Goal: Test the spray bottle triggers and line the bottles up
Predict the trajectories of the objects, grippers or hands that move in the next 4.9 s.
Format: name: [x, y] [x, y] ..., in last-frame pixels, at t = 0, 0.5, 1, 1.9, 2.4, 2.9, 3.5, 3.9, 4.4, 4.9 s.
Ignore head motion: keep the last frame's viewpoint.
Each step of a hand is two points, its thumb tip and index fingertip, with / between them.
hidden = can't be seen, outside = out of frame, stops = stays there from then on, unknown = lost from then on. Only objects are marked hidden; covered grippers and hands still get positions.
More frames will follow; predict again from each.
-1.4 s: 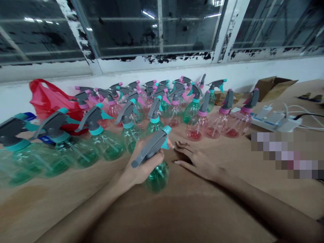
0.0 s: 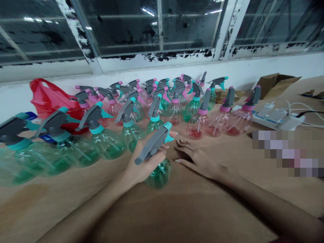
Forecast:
left hand: [165, 149]/[171, 139] [164, 150]/[169, 144] [164, 150]/[167, 147] [165, 150]/[172, 140] [164, 152]/[167, 149] unknown

